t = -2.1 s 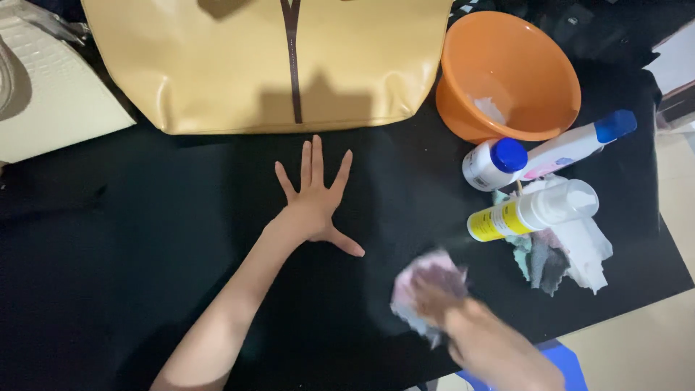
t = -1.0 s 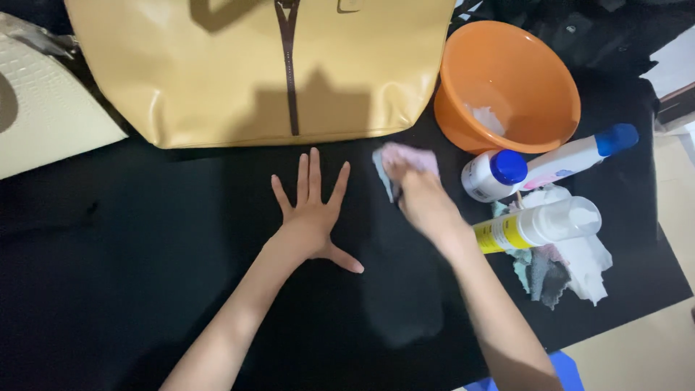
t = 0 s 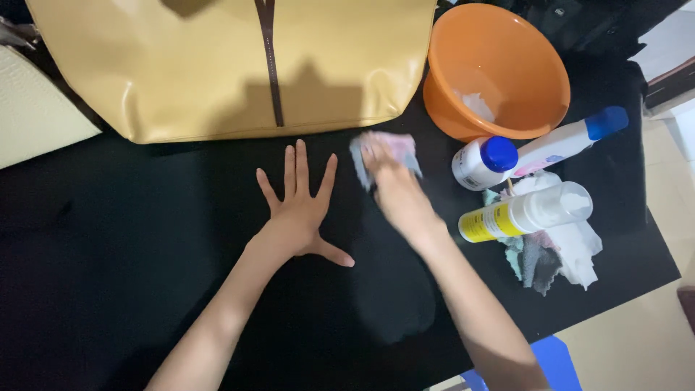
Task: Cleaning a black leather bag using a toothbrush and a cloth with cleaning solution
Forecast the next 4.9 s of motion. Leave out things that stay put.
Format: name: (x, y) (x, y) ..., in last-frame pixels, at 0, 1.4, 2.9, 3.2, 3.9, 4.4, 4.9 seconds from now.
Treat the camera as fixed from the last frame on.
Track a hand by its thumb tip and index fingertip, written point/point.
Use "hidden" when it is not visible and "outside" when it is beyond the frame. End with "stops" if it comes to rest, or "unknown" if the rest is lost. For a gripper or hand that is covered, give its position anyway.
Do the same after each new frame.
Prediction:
pink and grey cloth: (384, 157) hidden (390, 356) (437, 244) (461, 205) (528, 251) (323, 250)
black leather bag with wrist strap: (269, 251) (269, 251) (269, 251) (269, 251) (240, 277) (276, 291) (282, 267)
left hand: (350, 271)/(332, 157) (359, 224)/(321, 153) (248, 257)/(231, 205) (67, 226)/(59, 216) (0, 262)/outside outside outside/(129, 358)

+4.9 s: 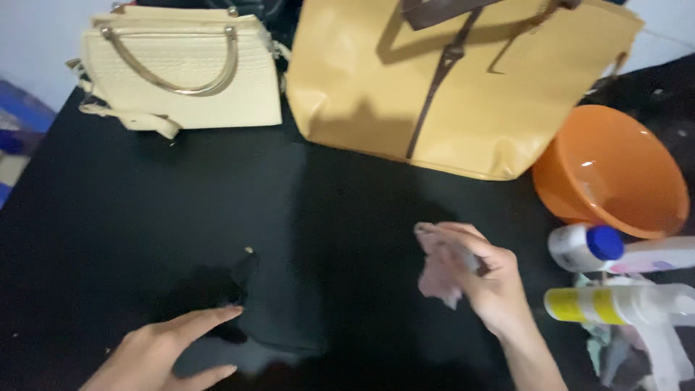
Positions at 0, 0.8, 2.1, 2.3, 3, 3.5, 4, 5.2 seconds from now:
pink and grey cloth: (443, 265) (283, 214) (270, 219) (291, 157) (273, 272) (265, 294) (217, 302) (255, 292)
left hand: (234, 358)/(242, 301) (270, 317)/(233, 274) (273, 314)/(233, 273) (279, 335)/(233, 273) (280, 353)/(229, 273) (280, 350)/(231, 274) (193, 333)/(177, 316) (234, 287)/(244, 285)
right hand: (440, 248)/(423, 235) (292, 226)/(266, 220) (307, 219)/(260, 216) (307, 163)/(276, 147) (294, 284)/(255, 284) (286, 301)/(253, 293) (244, 296)/(209, 283) (241, 288)/(266, 276)

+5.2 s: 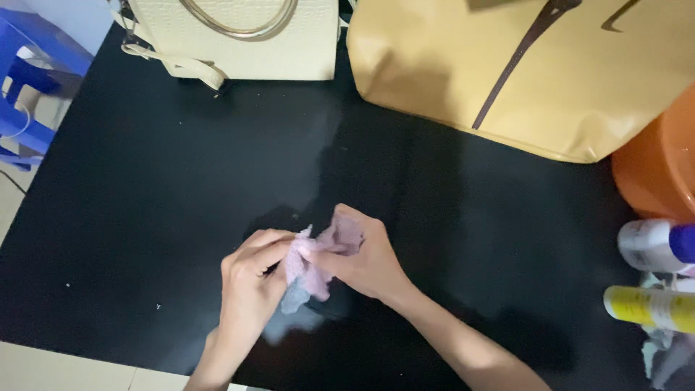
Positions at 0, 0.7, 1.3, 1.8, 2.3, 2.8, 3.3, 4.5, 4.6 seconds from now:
pink and grey cloth: (317, 258) (393, 206) (324, 255) (381, 235) (413, 227) (343, 250) (328, 261) (525, 174) (440, 192)
left hand: (294, 250)/(305, 249) (315, 254)/(315, 245) (287, 255)/(305, 246) (302, 255)/(315, 248) (311, 250)/(310, 246) (308, 252)/(307, 241) (297, 254)/(320, 242) (290, 244)/(264, 205) (301, 240)/(292, 216)
right hand: (303, 253)/(328, 243) (387, 191)/(394, 181) (311, 257)/(315, 230) (370, 226)/(372, 218) (431, 206)/(397, 199) (339, 274)/(341, 228) (322, 276)/(325, 245) (502, 177)/(502, 166) (441, 224)/(430, 215)

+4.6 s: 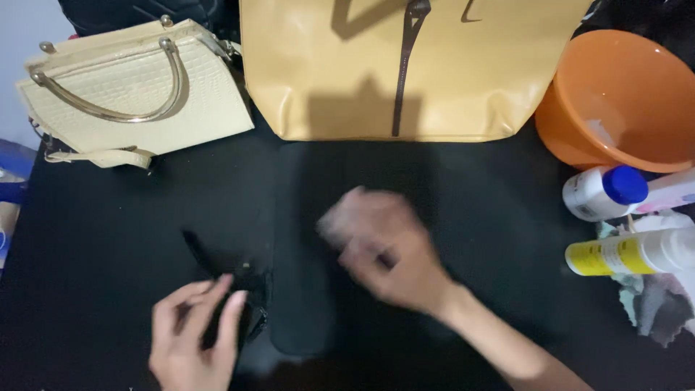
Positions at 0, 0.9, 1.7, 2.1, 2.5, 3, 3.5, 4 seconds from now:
pink and grey cloth: (345, 219) (295, 156) (291, 166) (298, 193) (292, 265) (289, 211) (275, 208) (290, 269)
left hand: (243, 297)/(225, 277) (317, 326)/(273, 262) (323, 318)/(274, 260) (324, 333)/(274, 261) (325, 332)/(263, 262) (322, 324)/(258, 271) (306, 317)/(257, 304) (312, 312)/(246, 298)
right hand: (354, 249)/(342, 243) (300, 182)/(290, 166) (299, 180)/(287, 173) (302, 213)/(301, 212) (314, 270)/(286, 248) (310, 233)/(287, 222) (293, 221)/(271, 227) (312, 286)/(294, 280)

